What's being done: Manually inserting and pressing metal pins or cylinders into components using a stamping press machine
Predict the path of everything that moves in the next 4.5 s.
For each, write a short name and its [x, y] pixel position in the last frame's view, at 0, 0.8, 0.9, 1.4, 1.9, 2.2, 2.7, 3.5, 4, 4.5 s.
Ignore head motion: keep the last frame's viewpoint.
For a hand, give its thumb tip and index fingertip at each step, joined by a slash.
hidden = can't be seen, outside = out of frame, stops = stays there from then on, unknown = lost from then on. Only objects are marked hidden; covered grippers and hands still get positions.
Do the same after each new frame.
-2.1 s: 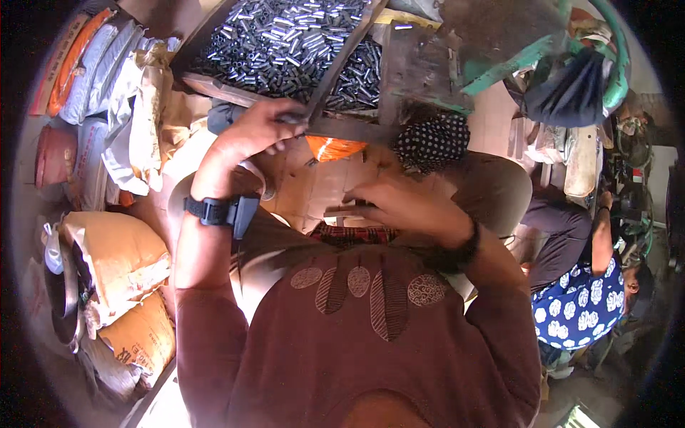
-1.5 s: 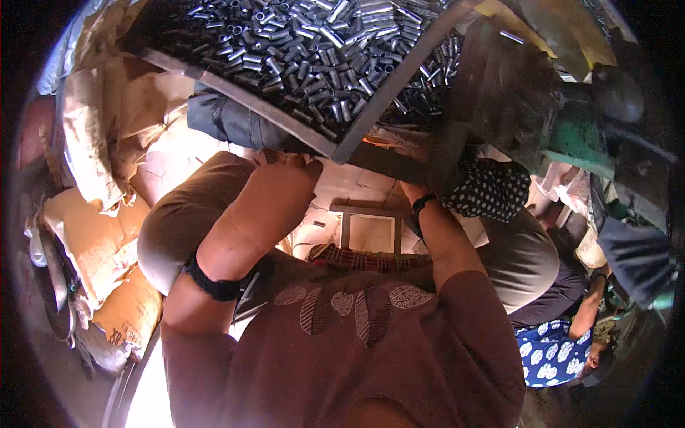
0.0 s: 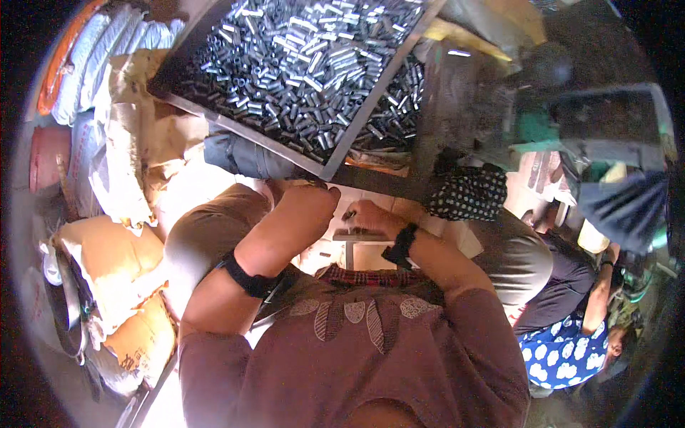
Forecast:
left hand: [322, 206]/[326, 202] [319, 135]/[315, 119] [325, 116]/[318, 99] [326, 98]/[318, 83] [287, 89]/[281, 78] [307, 95]/[304, 83] [322, 109]/[322, 98] [350, 88]/[357, 73] [349, 87]/[350, 79] [355, 94]/[355, 86]
right hand: [345, 224]/[345, 218] [405, 106]/[411, 88] [391, 113]/[395, 100] [363, 113]/[361, 98] [377, 115]/[375, 104] [388, 85]/[385, 77] [353, 79]/[354, 69] [381, 81]/[374, 78] [385, 77]/[382, 84] [392, 81]/[388, 88]

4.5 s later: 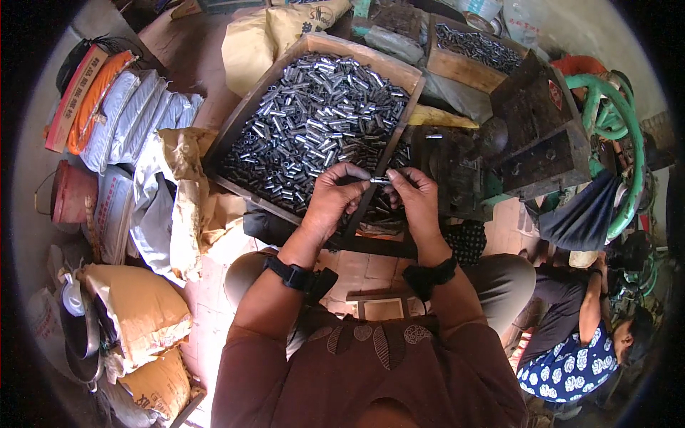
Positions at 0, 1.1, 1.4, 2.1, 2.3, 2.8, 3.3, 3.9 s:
small metal sleeve with pin: hidden hidden hidden [351, 162] [366, 169] [441, 213] [472, 236] [445, 206]
left hand: [367, 184]/[366, 178] [340, 178]/[340, 177] [341, 187]/[342, 183] [335, 174]/[337, 163] [352, 171]/[351, 168] [432, 216]/[431, 209] [464, 237]/[465, 234] [442, 208]/[438, 203]
right hand: [392, 173]/[390, 177] [371, 170]/[374, 164] [364, 170]/[364, 167] [359, 168]/[362, 158] [374, 168]/[371, 166] [454, 213]/[448, 208] [483, 238]/[479, 230] [557, 259]/[562, 250]

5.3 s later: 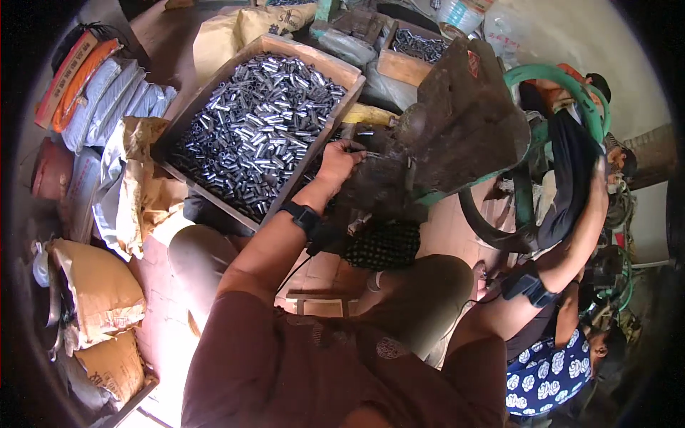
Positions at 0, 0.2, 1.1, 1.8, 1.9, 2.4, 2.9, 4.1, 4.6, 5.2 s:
left hand: [367, 153]/[366, 151] [369, 157]/[368, 153] [352, 151]/[352, 142] [369, 156]/[367, 148] [348, 160]/[346, 148] [278, 180]/[278, 167] [275, 185]/[275, 176] [283, 161]/[285, 159] [272, 151]/[274, 153] [287, 161]/[289, 158]
right hand: [608, 174]/[593, 164] [593, 151]/[581, 149] [589, 172]/[582, 168] [567, 204]/[571, 210] [574, 205]/[583, 206] [289, 159]/[287, 151] [295, 160]/[299, 146] [289, 152]/[289, 151] [295, 152]/[288, 151] [314, 146]/[312, 153]

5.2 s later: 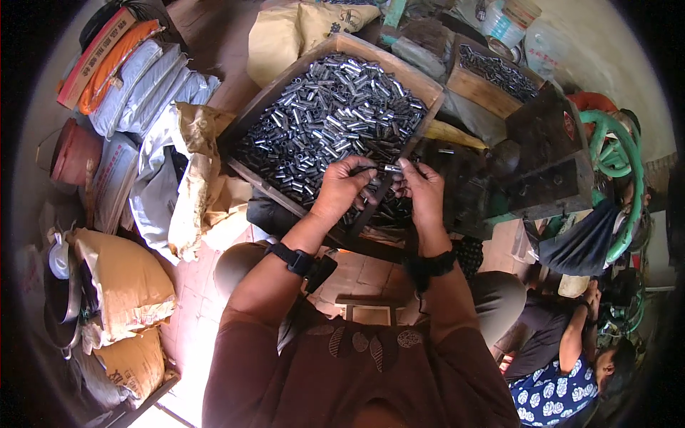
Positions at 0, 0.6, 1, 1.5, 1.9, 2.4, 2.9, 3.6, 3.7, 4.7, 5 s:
small metal sleeve with pin: [393, 168] [393, 183] [397, 186] [414, 214] [371, 176] hidden hidden hidden hidden hidden hidden
small metal sleeve with pin: hidden hidden hidden hidden hidden hidden [385, 168] [475, 247] [476, 248] [476, 256] [464, 233]
left hand: [376, 173]/[377, 170] [381, 182]/[380, 177] [386, 191]/[387, 186] [406, 217]/[407, 207] [357, 169]/[361, 164] [329, 179]/[328, 171] [363, 174]/[361, 171] [467, 248]/[469, 242] [469, 249]/[470, 244] [467, 252]/[466, 248] [455, 235]/[454, 229]
right hand: [405, 162]/[400, 167] [407, 178]/[404, 182] [409, 181]/[407, 187] [421, 204]/[418, 196] [379, 177]/[379, 166] [356, 178]/[355, 171] [384, 176]/[390, 163] [484, 247]/[480, 240] [486, 248]/[482, 241] [484, 254]/[478, 249] [511, 260]/[513, 252]

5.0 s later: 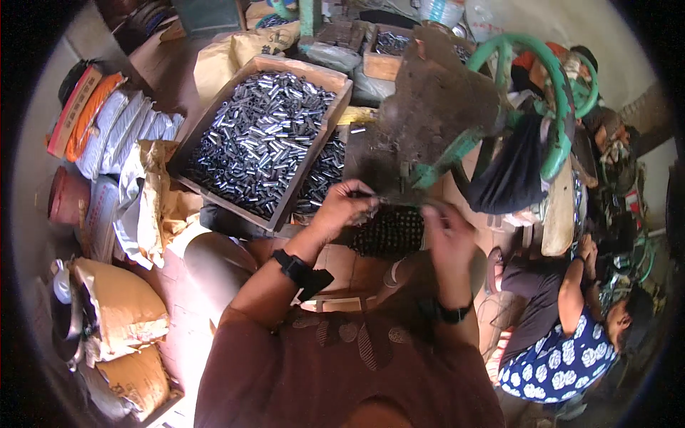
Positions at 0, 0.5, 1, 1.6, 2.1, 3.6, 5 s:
small metal sleeve with pin: [384, 200] [370, 150] [379, 147] [377, 149] [374, 150] hidden hidden
left hand: [375, 203]/[373, 197] [360, 150]/[363, 149] [373, 147]/[374, 146] [346, 147]/[344, 138] [369, 149]/[370, 147] [279, 170]/[281, 172] [252, 162]/[252, 163]
right hand: [436, 214]/[437, 206] [511, 181]/[522, 176] [556, 124]/[556, 126] [546, 141]/[552, 140] [549, 141]/[551, 143] [297, 173]/[300, 171] [287, 167]/[288, 163]

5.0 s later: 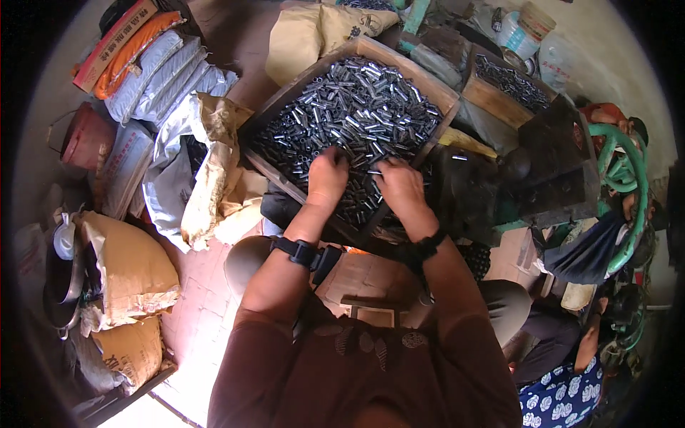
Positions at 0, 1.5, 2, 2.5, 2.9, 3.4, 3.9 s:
small metal sleeve with pin: [376, 172] [448, 225] [479, 253] [482, 263] [451, 195] [464, 180] [471, 181]
left hand: [342, 157]/[341, 157] [437, 225]/[437, 216] [470, 252]/[471, 245] [478, 260]/[477, 254] [446, 193]/[442, 192] [458, 178]/[457, 176] [460, 177]/[456, 172]
right hand: [381, 174]/[382, 169] [458, 228]/[456, 228] [489, 255]/[486, 253] [489, 259]/[484, 259] [591, 285]/[608, 291] [607, 239]/[611, 234] [594, 250]/[605, 253]

